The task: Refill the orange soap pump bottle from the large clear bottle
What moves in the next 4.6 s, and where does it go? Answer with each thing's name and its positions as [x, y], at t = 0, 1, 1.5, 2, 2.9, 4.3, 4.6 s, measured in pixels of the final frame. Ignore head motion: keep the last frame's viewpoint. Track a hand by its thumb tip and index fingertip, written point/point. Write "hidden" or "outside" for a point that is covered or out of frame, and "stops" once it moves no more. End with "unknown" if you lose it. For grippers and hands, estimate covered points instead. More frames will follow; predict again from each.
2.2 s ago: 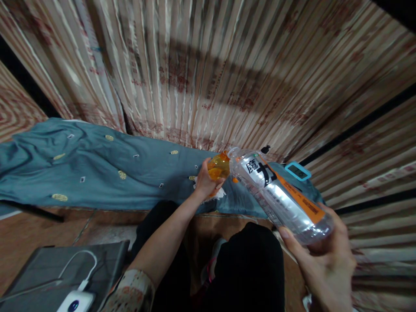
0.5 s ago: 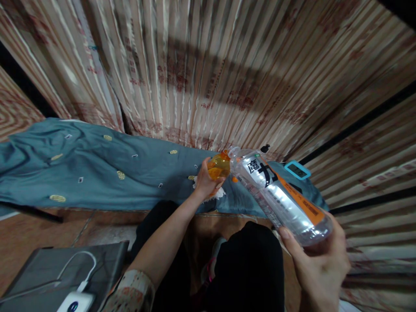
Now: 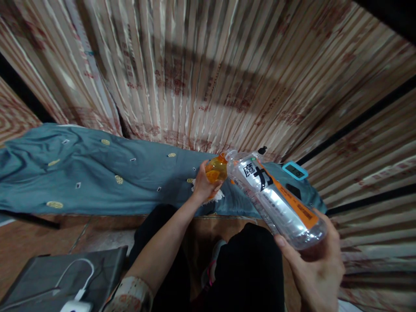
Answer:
right hand: [273, 229]/[310, 209] [270, 236]/[325, 221] [272, 238]/[326, 221] [274, 235]/[329, 220] [272, 228]/[329, 214] [273, 227]/[334, 211] [272, 232]/[332, 214]

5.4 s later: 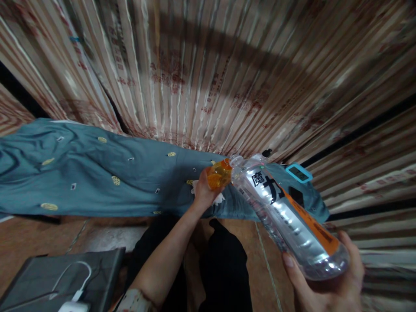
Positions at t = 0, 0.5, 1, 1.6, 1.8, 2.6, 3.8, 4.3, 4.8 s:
right hand: [278, 248]/[347, 233] [278, 247]/[345, 231] [278, 246]/[344, 231] [277, 245]/[341, 227] [277, 244]/[341, 228] [274, 246]/[338, 227] [275, 245]/[337, 225] [277, 245]/[338, 226] [277, 245]/[341, 226]

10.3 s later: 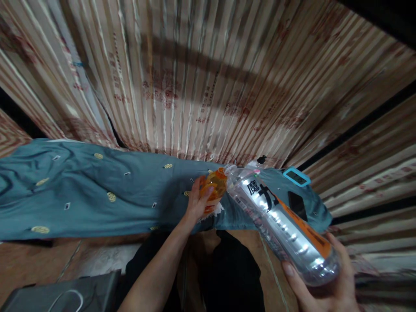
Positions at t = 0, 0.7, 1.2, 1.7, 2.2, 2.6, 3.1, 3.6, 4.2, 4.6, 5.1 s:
left hand: [211, 187]/[206, 179] [217, 194]/[207, 178] stops
right hand: [280, 256]/[330, 234] [285, 251]/[335, 227] [282, 252]/[337, 228] [281, 255]/[336, 231] [282, 255]/[340, 231] [283, 257]/[340, 233] [281, 258]/[340, 233] [283, 263]/[342, 236] [289, 259]/[331, 237] [292, 259]/[339, 234] [292, 258]/[342, 235]

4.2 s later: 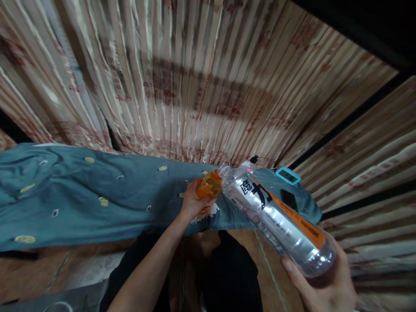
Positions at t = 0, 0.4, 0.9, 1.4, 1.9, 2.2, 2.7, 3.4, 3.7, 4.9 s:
right hand: [281, 252]/[318, 230] [283, 252]/[325, 226] [283, 251]/[327, 227] [283, 251]/[324, 226] [284, 247]/[322, 223] [286, 244]/[325, 221] [285, 243]/[323, 219] [284, 244]/[323, 220] [282, 247]/[322, 223] [272, 263]/[328, 238]

